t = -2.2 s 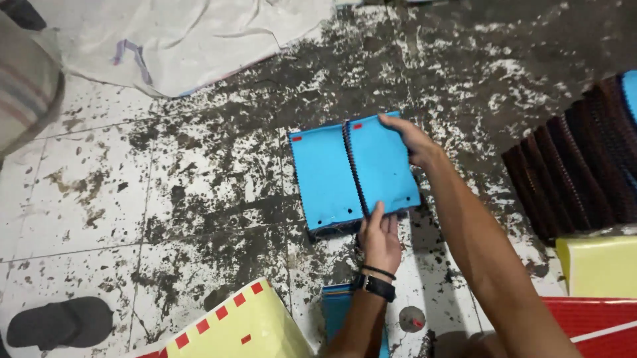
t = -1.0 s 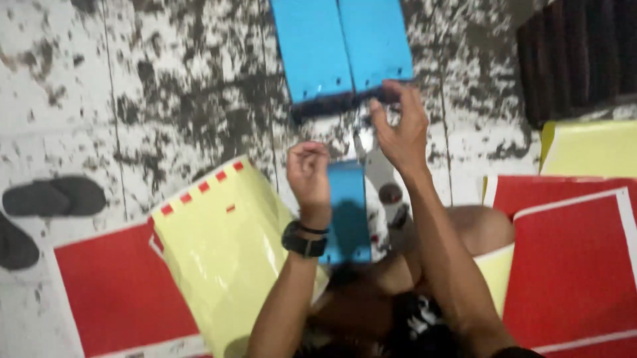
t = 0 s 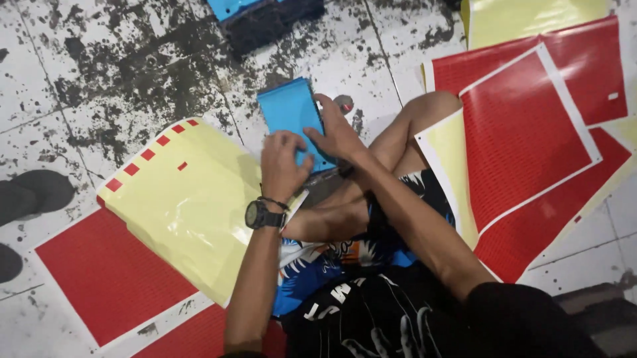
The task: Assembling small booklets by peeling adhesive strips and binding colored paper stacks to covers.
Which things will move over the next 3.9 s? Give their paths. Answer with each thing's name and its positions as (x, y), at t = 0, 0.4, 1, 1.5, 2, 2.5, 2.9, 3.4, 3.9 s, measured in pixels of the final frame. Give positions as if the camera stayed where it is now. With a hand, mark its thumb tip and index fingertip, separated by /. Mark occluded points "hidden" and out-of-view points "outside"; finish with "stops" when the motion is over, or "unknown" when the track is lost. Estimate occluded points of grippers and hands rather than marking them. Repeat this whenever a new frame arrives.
light blue and navy fabric swatch stack: (296, 125) (294, 125) (294, 129) (292, 129) (307, 119) stops
partly peeled red sticker sheet with yellow backing: (513, 144) (513, 144) (513, 144) (513, 144) (507, 147) (433, 137) (428, 119) (449, 113) (448, 111)
left hand: (311, 158)/(303, 149) (312, 171)/(309, 166) (278, 128)/(255, 122) (284, 125)/(261, 113) (393, 139)/(383, 124) (350, 112)/(346, 92) (433, 186)/(444, 155) (425, 201)/(449, 168) (434, 206)/(459, 189)
right hand: (303, 128)/(314, 93) (307, 114)/(308, 97) (305, 118)/(319, 99) (298, 122)/(312, 104) (453, 141)/(458, 122) (443, 191)/(461, 165) (442, 181)/(458, 157) (437, 204)/(456, 190) (444, 206)/(455, 199)

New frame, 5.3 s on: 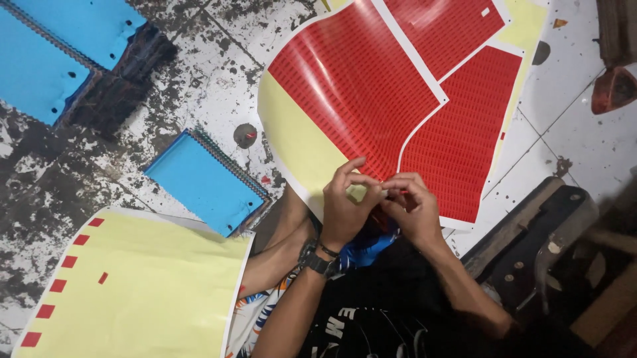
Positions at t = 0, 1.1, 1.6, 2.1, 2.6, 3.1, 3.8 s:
left hand: (380, 185)/(365, 156) (374, 190)/(348, 149) (370, 191)/(325, 150) (351, 171)/(333, 137) (365, 165)/(347, 128) (366, 166)/(341, 131) (352, 168)/(324, 132)
right hand: (380, 200)/(384, 183) (387, 183)/(383, 174) (374, 188)/(374, 183) (369, 173)/(379, 159) (371, 174)/(377, 172) (369, 173)/(374, 172) (366, 173)/(379, 159)

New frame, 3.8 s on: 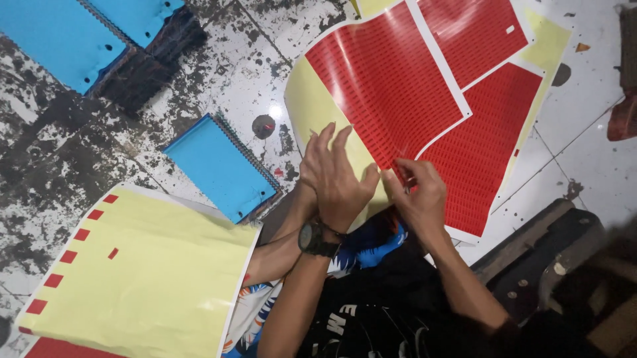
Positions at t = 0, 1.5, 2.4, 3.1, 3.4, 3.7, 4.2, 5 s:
left hand: (372, 167)/(348, 128) (182, 195)/(210, 185) (186, 175)/(179, 166) (195, 172)/(184, 161) (188, 173)/(177, 158) (185, 175)/(174, 156) (190, 174)/(173, 153) (161, 191)/(140, 169)
right hand: (383, 174)/(397, 161) (236, 178)/(230, 169) (190, 155)/(188, 154) (191, 148)/(192, 146) (192, 145)/(197, 143) (195, 140)/(191, 128) (191, 131)/(196, 135) (206, 143)/(207, 146)

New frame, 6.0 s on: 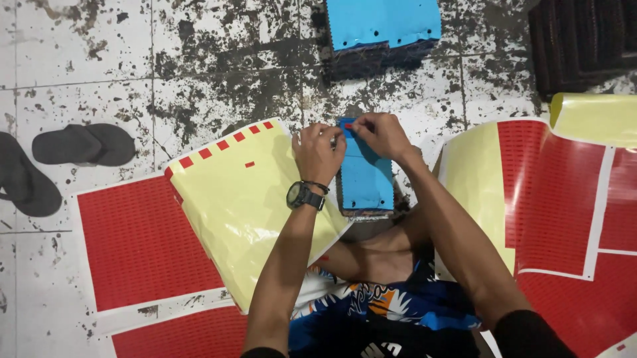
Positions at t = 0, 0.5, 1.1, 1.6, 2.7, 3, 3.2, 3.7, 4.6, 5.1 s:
left hand: (339, 137)/(339, 134) (338, 138)/(343, 130) (338, 139)/(342, 127) (328, 137)/(333, 123) (338, 139)/(337, 137) (338, 139)/(339, 136) (337, 140)/(342, 131) (328, 139)/(329, 116) (331, 140)/(333, 113) (335, 139)/(343, 136)
right hand: (354, 128)/(353, 129) (351, 131)/(354, 133) (360, 118)/(357, 121) (358, 121)/(360, 126) (357, 133)/(357, 135) (354, 132)/(358, 131) (348, 130)/(355, 127) (357, 125)/(357, 128) (356, 140)/(352, 143) (356, 132)/(353, 132)

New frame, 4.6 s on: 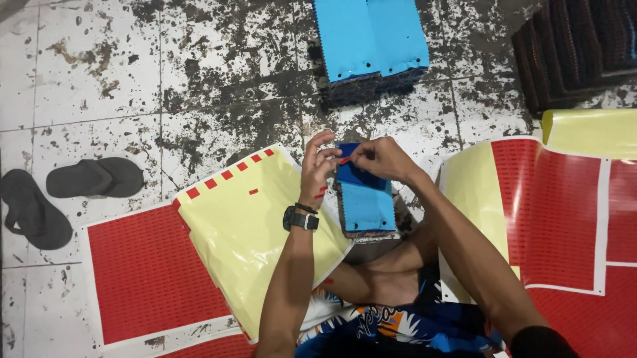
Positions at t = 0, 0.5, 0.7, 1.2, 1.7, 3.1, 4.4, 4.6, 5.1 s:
left hand: (333, 163)/(333, 137) (337, 162)/(343, 158) (336, 165)/(343, 159) (335, 166)/(345, 153) (330, 144)/(333, 135) (343, 163)/(344, 152) (332, 152)/(334, 149) (341, 159)/(341, 155) (344, 163)/(343, 160)
right hand: (356, 162)/(353, 164) (356, 153)/(353, 154) (354, 151)/(355, 153) (355, 150)/(353, 140) (345, 182)/(342, 175) (354, 147)/(363, 138) (347, 185)/(345, 185) (359, 158)/(357, 158) (355, 151)/(357, 155)

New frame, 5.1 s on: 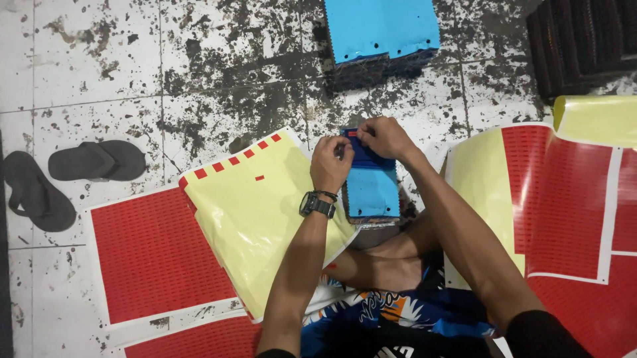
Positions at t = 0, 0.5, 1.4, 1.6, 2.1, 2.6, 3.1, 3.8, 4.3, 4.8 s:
light blue and navy fabric swatch stack: (370, 176) (372, 176) (371, 175) (370, 175) (372, 175) (369, 177) (372, 181) (394, 183) (407, 179) (407, 179)
left hand: (349, 146)/(348, 144) (349, 150)/(354, 137) (344, 143)/(359, 140) (343, 138)/(358, 138) (338, 134)/(349, 141) (336, 131)/(359, 139) (341, 131)/(360, 141) (397, 161)/(401, 154) (513, 264)/(534, 249) (500, 264)/(530, 250)
right hand: (359, 136)/(362, 140) (366, 134)/(374, 120) (379, 176)/(365, 150) (374, 164)/(364, 142) (376, 151)/(368, 135) (384, 184)/(380, 175) (373, 233)/(373, 223) (426, 215)/(426, 204) (513, 263)/(530, 257) (503, 259)/(513, 259)

